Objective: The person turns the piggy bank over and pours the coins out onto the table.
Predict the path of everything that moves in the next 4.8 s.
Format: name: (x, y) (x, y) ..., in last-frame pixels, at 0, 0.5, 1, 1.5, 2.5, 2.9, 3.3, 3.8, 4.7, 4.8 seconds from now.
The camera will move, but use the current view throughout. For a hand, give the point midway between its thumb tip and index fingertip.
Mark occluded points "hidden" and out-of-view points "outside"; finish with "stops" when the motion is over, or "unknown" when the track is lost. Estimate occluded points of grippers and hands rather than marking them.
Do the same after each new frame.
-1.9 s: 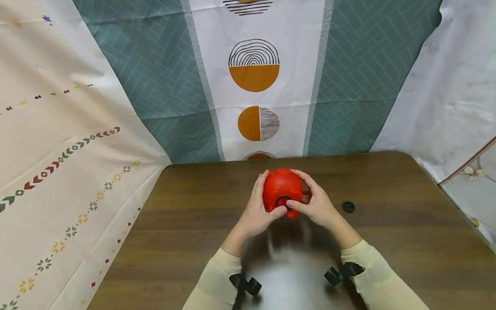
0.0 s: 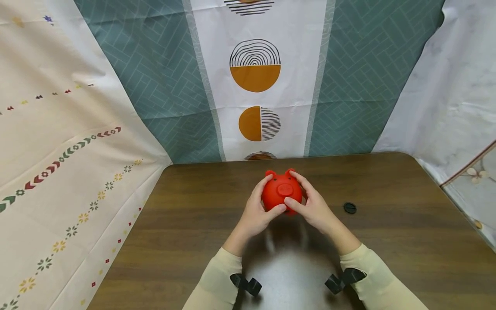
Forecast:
left hand: (277, 190) (270, 187) (270, 184) (273, 190) (273, 188) (273, 191) (272, 189) (272, 181) (273, 189) (273, 189)

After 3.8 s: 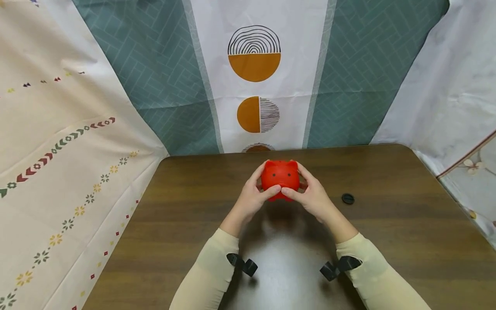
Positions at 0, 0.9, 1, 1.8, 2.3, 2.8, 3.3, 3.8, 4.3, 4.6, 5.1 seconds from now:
red piggy bank: (280, 179) (281, 186) (281, 186) (281, 181) (284, 174) (286, 167) (288, 169) (287, 175) (286, 173) stops
left hand: (272, 174) (272, 182) (272, 181) (274, 174) (276, 168) (280, 163) (281, 167) (279, 172) (280, 172) (278, 173) (275, 173)
right hand: (284, 176) (284, 184) (284, 183) (288, 177) (289, 171) (292, 164) (294, 166) (292, 172) (291, 173) stops

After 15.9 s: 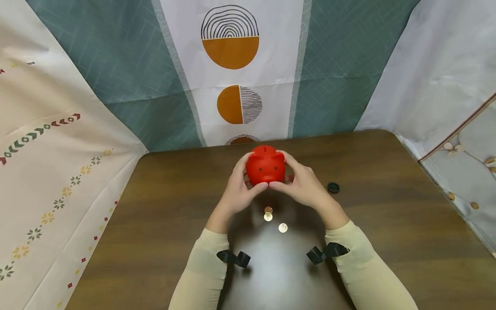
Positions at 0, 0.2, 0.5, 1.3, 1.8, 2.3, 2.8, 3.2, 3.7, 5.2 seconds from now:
red piggy bank: (266, 166) (267, 166) (263, 155) (263, 165) (263, 160) (263, 170) (261, 169) (261, 154) (264, 169) (262, 159)

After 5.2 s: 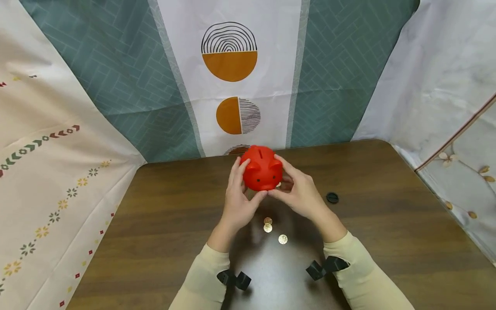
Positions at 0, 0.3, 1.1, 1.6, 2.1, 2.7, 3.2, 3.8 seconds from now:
red piggy bank: (261, 169) (262, 177) (262, 179) (261, 162) (261, 164) (263, 172) stops

